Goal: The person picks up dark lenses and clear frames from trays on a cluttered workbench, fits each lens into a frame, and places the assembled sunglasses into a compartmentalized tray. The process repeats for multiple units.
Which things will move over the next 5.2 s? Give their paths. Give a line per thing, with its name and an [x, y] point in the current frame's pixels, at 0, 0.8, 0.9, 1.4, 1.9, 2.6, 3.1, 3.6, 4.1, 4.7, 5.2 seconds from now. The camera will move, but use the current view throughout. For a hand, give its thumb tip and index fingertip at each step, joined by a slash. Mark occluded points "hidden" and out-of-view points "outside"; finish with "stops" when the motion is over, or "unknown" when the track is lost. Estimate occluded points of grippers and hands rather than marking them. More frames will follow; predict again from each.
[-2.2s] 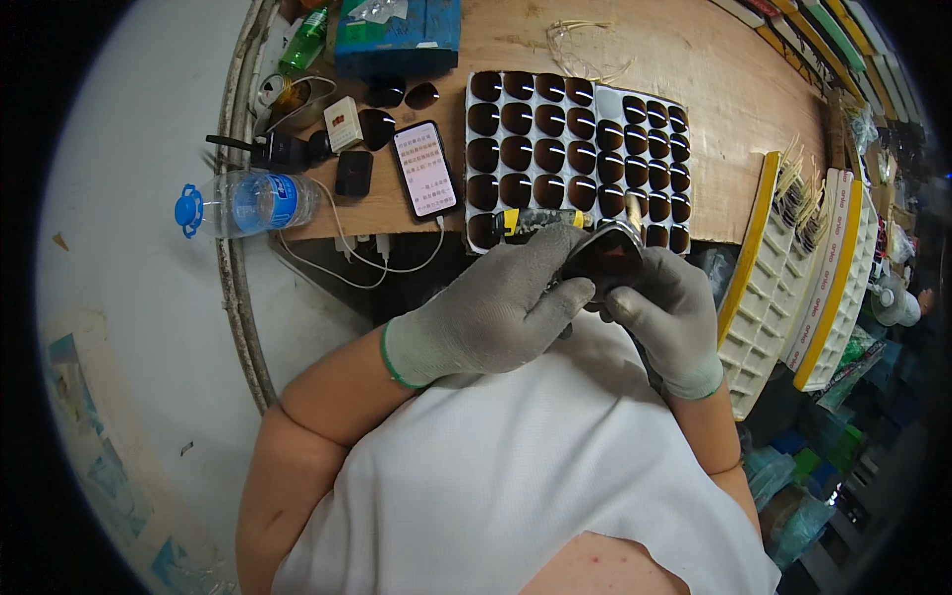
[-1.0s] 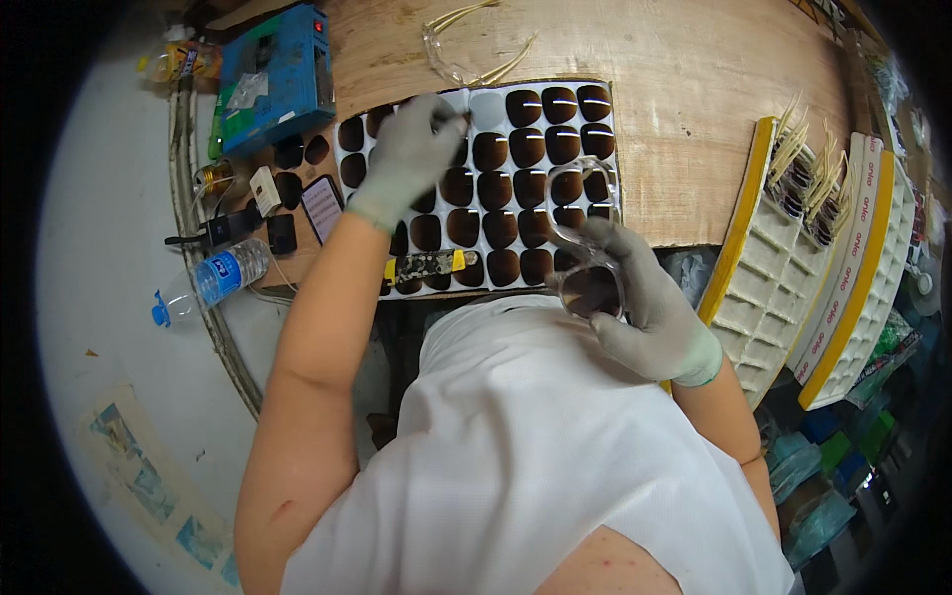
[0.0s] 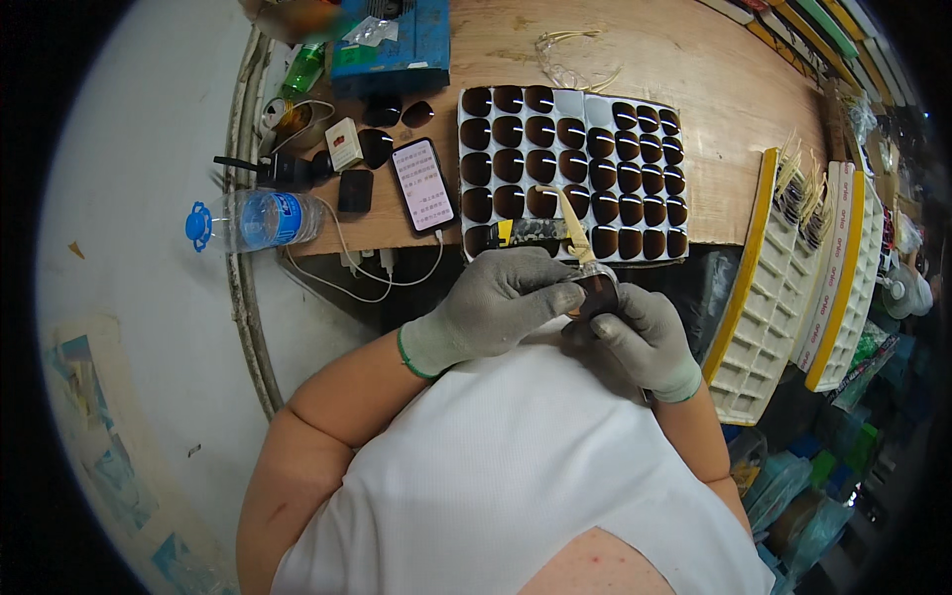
clear sunglasses frame with gold arms: [589, 280] [687, 199] [721, 205] stops
clear sunglasses frame with gold arms: [570, 65] [570, 65] [570, 65] [531, 62] [535, 68] [395, 173] [346, 160] [453, 158] [606, 197] [553, 228] [601, 268]
dark sunglass lens: [599, 143] [599, 143] [599, 143] [599, 143] [599, 143] [599, 143] [599, 143] [599, 143] [599, 141] [593, 235] [602, 278]
left hand: [581, 298]/[583, 295] [615, 197]/[608, 180] [574, 91]/[557, 85] [530, 51]/[507, 49] [556, 54]/[547, 39] [411, 209]/[415, 183] [359, 190]/[361, 163] [459, 201]/[469, 179] [607, 224]/[616, 198] [546, 250]/[551, 228] [577, 300]/[589, 298]
right hand: [601, 318]/[582, 310] [690, 226]/[690, 218] [715, 209]/[714, 207] [729, 194]/[735, 190] [742, 480]/[747, 434] [585, 583]/[625, 551] outside/[636, 574] [625, 181]/[630, 178] [594, 153]/[614, 142] [617, 235]/[619, 207] [636, 280]/[614, 284]

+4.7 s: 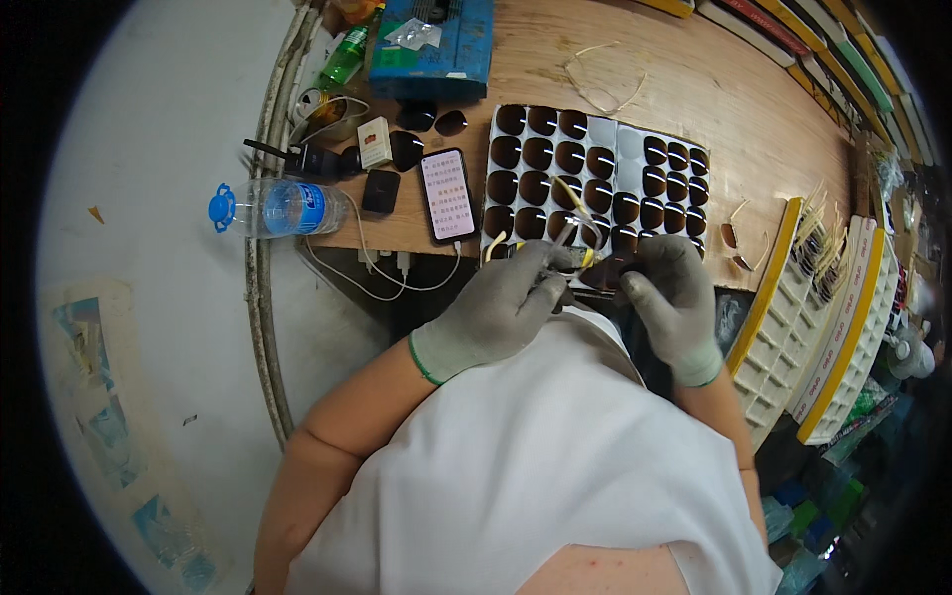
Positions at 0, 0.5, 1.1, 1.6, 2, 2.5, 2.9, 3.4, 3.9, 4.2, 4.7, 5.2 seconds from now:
clear sunglasses frame with gold arms: [568, 260] [608, 307] [707, 297] [665, 288] [620, 310] [655, 296] [729, 257] [707, 262] [609, 303] [588, 312] [580, 318] [606, 330]
dark sunglass lens: [605, 274] [607, 319] [714, 305] [669, 296] [619, 319] [662, 303] [734, 289] [714, 304] hidden hidden hidden hidden
dark sunglass lens: [601, 161] [601, 161] [601, 161] [601, 161] [601, 161] [601, 161] [589, 160] [679, 269] [610, 313] [586, 321] [579, 331] [605, 339]
left hand: [558, 283]/[566, 261] [581, 337]/[593, 335] [693, 320]/[683, 323] [656, 310]/[646, 320] [597, 344]/[606, 307] [634, 322]/[637, 301] [596, 169]/[575, 141] [676, 252]/[660, 239] [593, 309]/[602, 302] [566, 327]/[579, 317] [563, 329]/[563, 329] [587, 368]/[590, 335]
right hand: [629, 276]/[635, 249] [640, 325]/[619, 324] [726, 317]/[708, 318] [681, 301]/[660, 307] [614, 354]/[609, 328] [645, 318]/[677, 279] [728, 316]/[732, 277] [706, 308]/[704, 274] [631, 324]/[605, 326] [611, 336]/[588, 339] [591, 360]/[578, 349] [595, 369]/[605, 357]

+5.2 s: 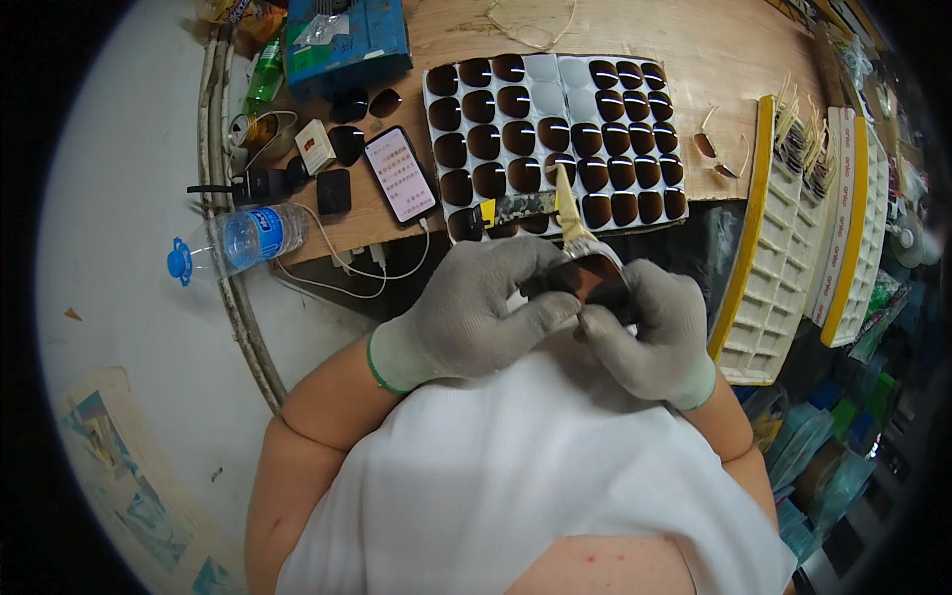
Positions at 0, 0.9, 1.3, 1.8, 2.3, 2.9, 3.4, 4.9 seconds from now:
clear sunglasses frame with gold arms: [586, 271] [700, 157] [717, 151] stops
clear sunglasses frame with gold arms: [531, 25] [484, 37] [496, 59] [572, 185] [539, 228] [557, 252] [585, 264] [638, 184]
dark sunglass lens: [586, 138] [586, 138] [586, 138] [591, 131] [566, 235] [561, 267] [578, 280] [656, 211]
dark sunglass lens: [555, 134] [555, 134] [555, 134] [555, 134] [555, 134] [555, 134] [555, 134] [614, 196]
left hand: [571, 319]/[569, 281] [485, 19]/[458, 33] [504, 41]/[467, 33] [581, 229]/[589, 204] [541, 264]/[561, 235] [544, 291]/[543, 288] [549, 307]/[559, 285] [603, 205]/[585, 193]
right hand: [583, 317]/[592, 301] [701, 172]/[703, 159] [602, 164]/[600, 155] [583, 151]/[601, 126] [586, 252]/[585, 213] [585, 263]/[575, 268] [587, 308]/[585, 285] [659, 233]/[649, 188]

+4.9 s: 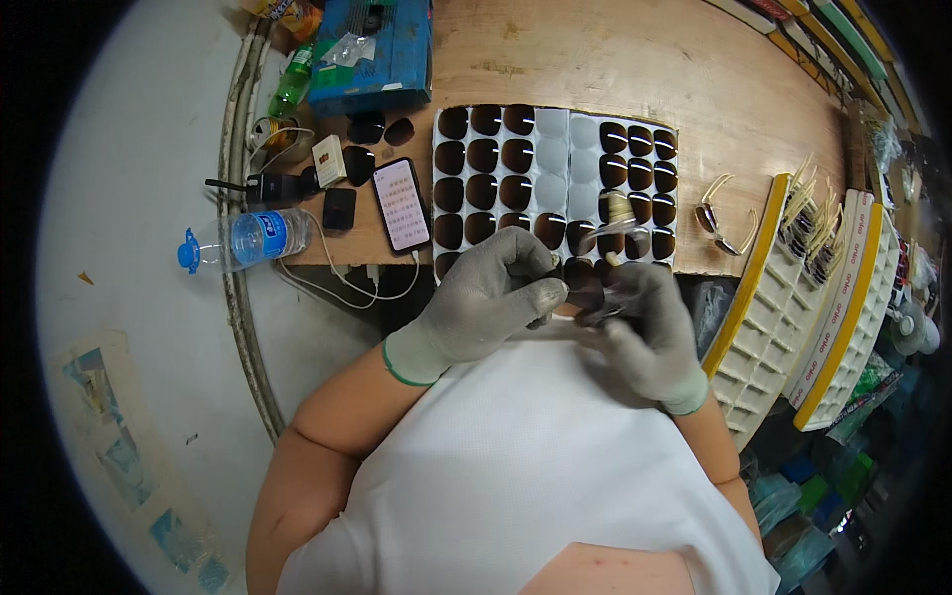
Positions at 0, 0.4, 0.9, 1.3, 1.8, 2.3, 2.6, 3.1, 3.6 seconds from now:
clear sunglasses frame with gold arms: [610, 268] [545, 337] [545, 377] [580, 369] [644, 365] [647, 356] [630, 265] [618, 265] [621, 260]
dark sunglass lens: [573, 286] [539, 356] [538, 395] [581, 385] [647, 380] [654, 363] hidden hidden hidden
left hand: [560, 293]/[550, 275] [517, 370]/[539, 349] [517, 405]/[545, 391] [572, 395]/[547, 387] [623, 399]/[622, 366] [657, 386]/[663, 327] [545, 353]/[537, 326] [450, 340]/[453, 317] [503, 369]/[507, 353]
right hand: [617, 322]/[617, 276] [557, 381]/[538, 366] [556, 421]/[532, 404] [582, 405]/[566, 384] [640, 402]/[647, 387] [689, 399]/[652, 383] [636, 293]/[623, 281] [617, 299]/[618, 269] [591, 407]/[607, 395]

